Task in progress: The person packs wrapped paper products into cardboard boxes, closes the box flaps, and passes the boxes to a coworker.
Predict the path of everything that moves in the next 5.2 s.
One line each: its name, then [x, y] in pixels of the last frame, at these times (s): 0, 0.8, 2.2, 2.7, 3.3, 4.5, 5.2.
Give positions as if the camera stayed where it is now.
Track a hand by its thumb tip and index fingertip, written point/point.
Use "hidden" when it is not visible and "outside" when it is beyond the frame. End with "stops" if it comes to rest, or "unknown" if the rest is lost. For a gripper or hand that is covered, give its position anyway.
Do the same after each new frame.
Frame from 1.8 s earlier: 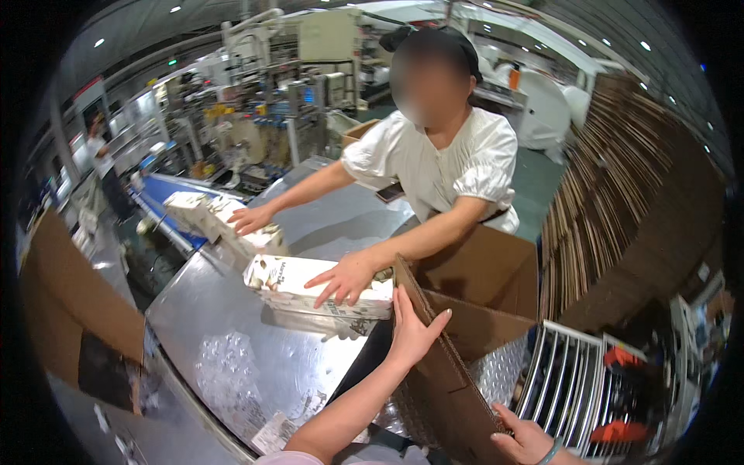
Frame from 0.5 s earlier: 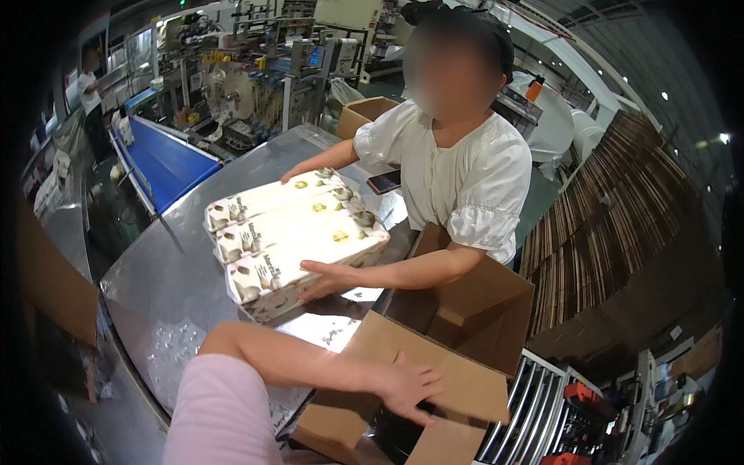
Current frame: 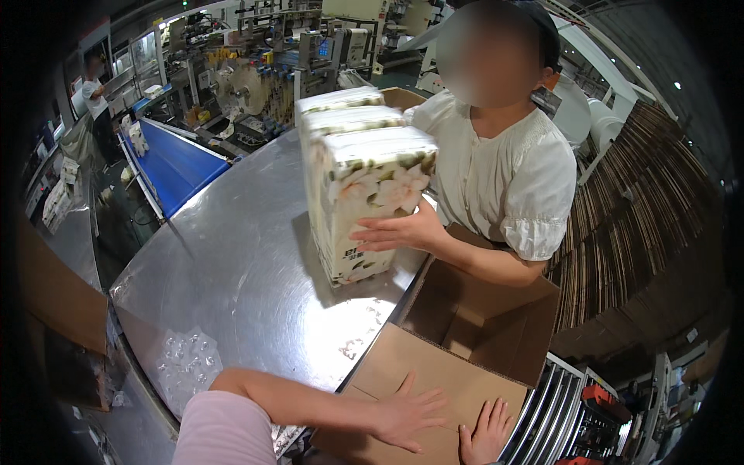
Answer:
brown cardboard box: [424, 407] [430, 407] [417, 414] [420, 404] [410, 412] [421, 413] [427, 396]
floral wrapped tissue pack: [137, 137] [137, 137] [137, 137] [209, 210] [276, 284] [372, 430] [372, 430]
floral wrapped tissue pack: hidden hidden [135, 146] [135, 146] [135, 146] [135, 146] [243, 226]
left hand: [422, 448]/[446, 417] [421, 432]/[439, 409] [420, 433]/[424, 402] [228, 199]/[217, 191] [273, 289]/[271, 233] [411, 396]/[422, 375] [261, 243]/[254, 235]
right hand: [462, 427]/[491, 401] [450, 422]/[485, 400] [486, 426]/[497, 412] [497, 419]/[503, 409] [484, 430]/[490, 420] [486, 429]/[504, 411] [372, 332]/[389, 305]

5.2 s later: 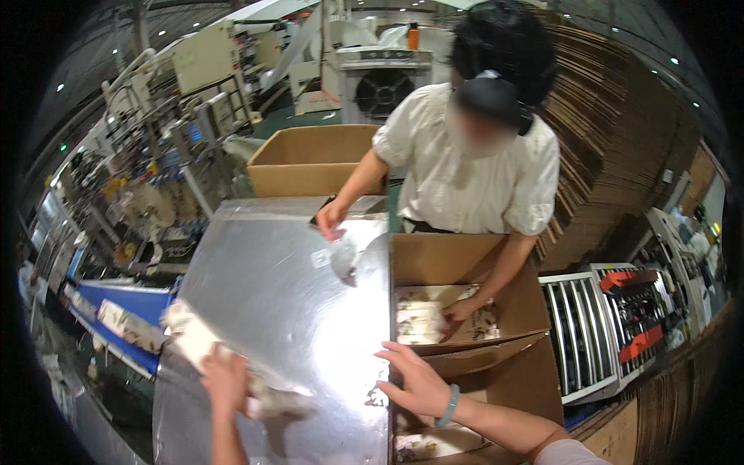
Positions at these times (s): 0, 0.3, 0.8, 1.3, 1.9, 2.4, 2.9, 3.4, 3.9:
floral wrapped tissue pack: [215, 358] [322, 402] [305, 390] [320, 399] [574, 391] [474, 420] [438, 418] [436, 418] [441, 413]
floral wrapped tissue pack: [130, 327] [130, 327] [201, 363] [260, 398] [506, 403] [469, 388] [444, 386] stops
left hand: [240, 361]/[230, 355] [243, 402]/[227, 374] [229, 373]/[222, 366] [287, 442]/[253, 394] outside/[449, 420] [478, 384]/[475, 369] [466, 395]/[464, 377] outside outside
right hand: [379, 386]/[379, 354] [325, 417]/[331, 377] [312, 399]/[320, 366] [330, 398]/[325, 353] [525, 454]/[497, 439] [445, 444]/[447, 447] [456, 406]/[454, 395] [449, 404]/[448, 390] [450, 440]/[443, 422]

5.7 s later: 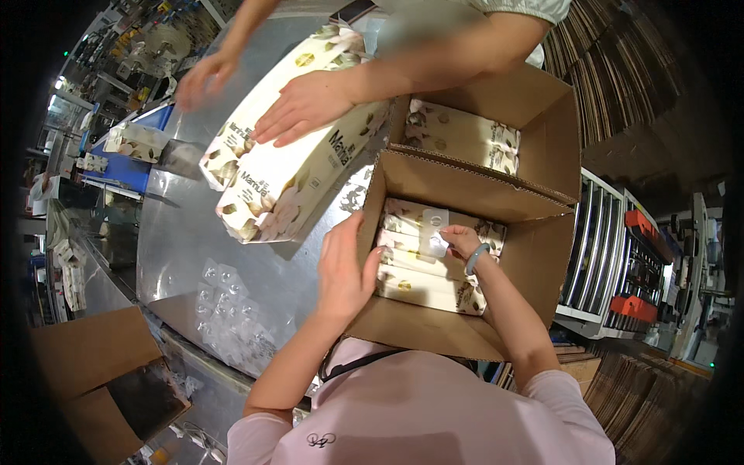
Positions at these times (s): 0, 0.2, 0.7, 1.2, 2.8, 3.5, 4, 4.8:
small clear plastic hook: [435, 230] [434, 255] [431, 256] [451, 257] hidden hidden hidden hidden
floral wrapped tissue pack: [93, 163] [93, 163] [93, 163] [93, 163] [213, 174] [443, 260] [430, 293] [428, 298]
left hand: [376, 251]/[360, 214] [370, 266]/[363, 235] [369, 264]/[367, 237] [368, 263]/[370, 240] [220, 204]/[210, 186] [376, 322]/[385, 255] [414, 305]/[444, 295] [430, 291]/[441, 261]
right hand: [439, 234]/[439, 234] [438, 253]/[438, 257] [433, 251]/[434, 260] [463, 251]/[465, 251] [533, 243]/[539, 225] [527, 252]/[533, 232] [590, 267]/[599, 249] [661, 314]/[671, 305]

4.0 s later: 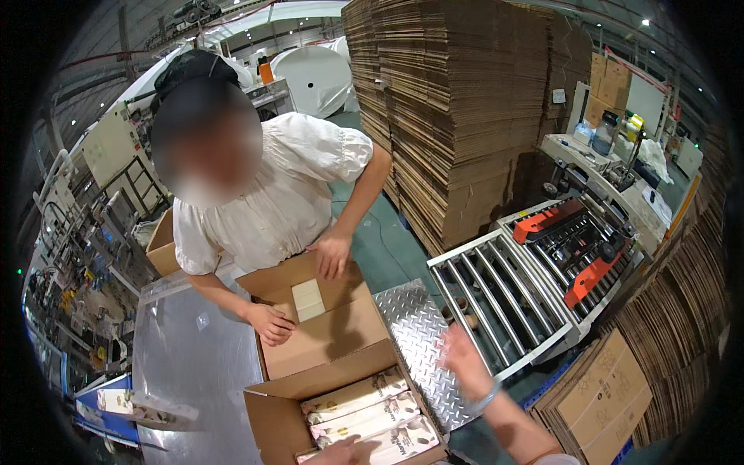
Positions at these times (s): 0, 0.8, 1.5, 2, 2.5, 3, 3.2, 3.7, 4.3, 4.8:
floral wrapped tissue pack: [139, 407] [139, 407] [190, 396] [158, 412] [172, 412] [155, 396] [216, 402] outside [354, 432] [351, 430]
floral wrapped tissue pack: hidden [100, 417] [100, 417] [100, 417] [128, 416] [128, 411] [134, 421] [315, 429] [336, 397] [336, 397]
left hand: [357, 463]/[376, 445] [324, 454]/[318, 433] [156, 374]/[145, 375] [230, 436]/[223, 429] [157, 414]/[154, 415] [180, 454]/[165, 426] outside/[179, 444] [336, 432]/[336, 389] [374, 413]/[365, 388] [328, 445]/[308, 421]
right hand: [443, 355]/[450, 330] [542, 314]/[548, 294] [579, 285]/[584, 267] [356, 357]/[349, 345] [201, 416]/[209, 393] [204, 430]/[195, 389] outside/[264, 450] outside/[331, 457] [377, 420]/[374, 403] outside/[382, 457]

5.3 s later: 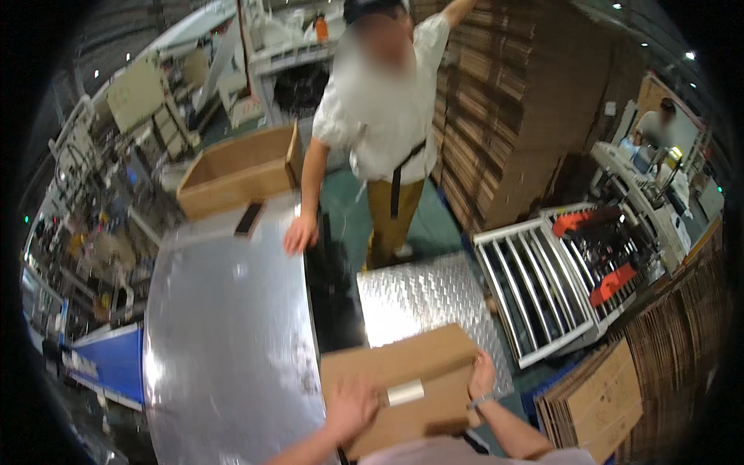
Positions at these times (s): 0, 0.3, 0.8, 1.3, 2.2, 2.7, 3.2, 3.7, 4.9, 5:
brown cardboard box: [401, 389] [395, 375] [465, 347] [568, 253] [613, 241] [613, 241] [613, 241] hidden hidden hidden
brown cardboard box: [604, 401] [604, 401] [604, 401] [604, 401] [590, 408] [595, 382] [559, 390] [434, 396] [384, 399] [389, 389]
left hand: [376, 400]/[372, 381] [365, 403]/[363, 386] [398, 385]/[378, 386] [552, 252]/[531, 245] [431, 363]/[424, 362] [450, 383]/[439, 380] [453, 401]/[441, 381] [375, 354]/[305, 345] [349, 356]/[335, 335] [371, 397]/[362, 362]
right hand: [479, 358]/[476, 351] [463, 355]/[467, 366] [502, 294]/[500, 299] [579, 232]/[581, 218] [576, 437]/[577, 448] [557, 400]/[569, 392] unknown

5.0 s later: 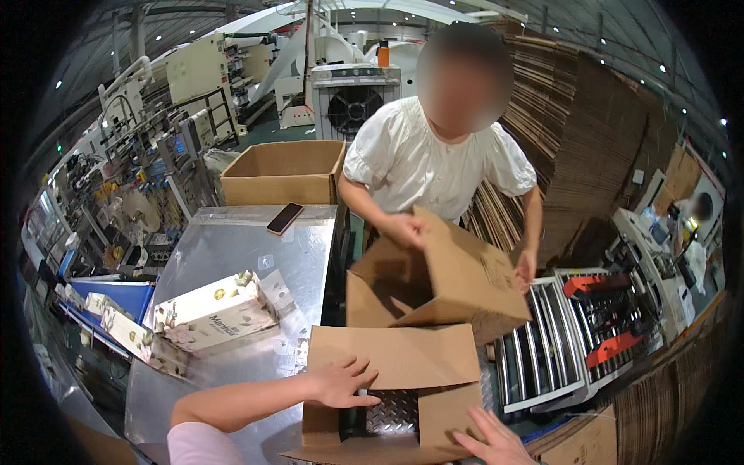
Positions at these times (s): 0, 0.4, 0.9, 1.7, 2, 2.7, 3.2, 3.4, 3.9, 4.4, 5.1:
brown cardboard box: [393, 393] [418, 386] [439, 395] [424, 382] [396, 393] [393, 391] [399, 387] [407, 388] [426, 397] [442, 388] [404, 396]
floral wrapped tissue pack: hidden hidden hidden [88, 323] [88, 323] [88, 323] [157, 339] [188, 362] [339, 405] [422, 426] [398, 420]
left hand: [377, 395]/[373, 364] [326, 334]/[325, 330] [465, 398]/[461, 378] [187, 393]/[183, 389] [193, 411]/[185, 405] [188, 386]/[168, 376] [185, 331]/[177, 326] [212, 377]/[195, 348] [256, 447]/[251, 414] [394, 447]/[424, 431] [412, 441]/[432, 416]
right hand: [462, 449]/[462, 414] [449, 379]/[452, 351] [548, 365]/[533, 369] [508, 342]/[505, 336] [487, 351]/[484, 342] [489, 345]/[494, 339] [496, 349]/[498, 342] [499, 356]/[499, 349] [462, 362]/[464, 344] [464, 357]/[468, 343] [470, 357]/[471, 342]

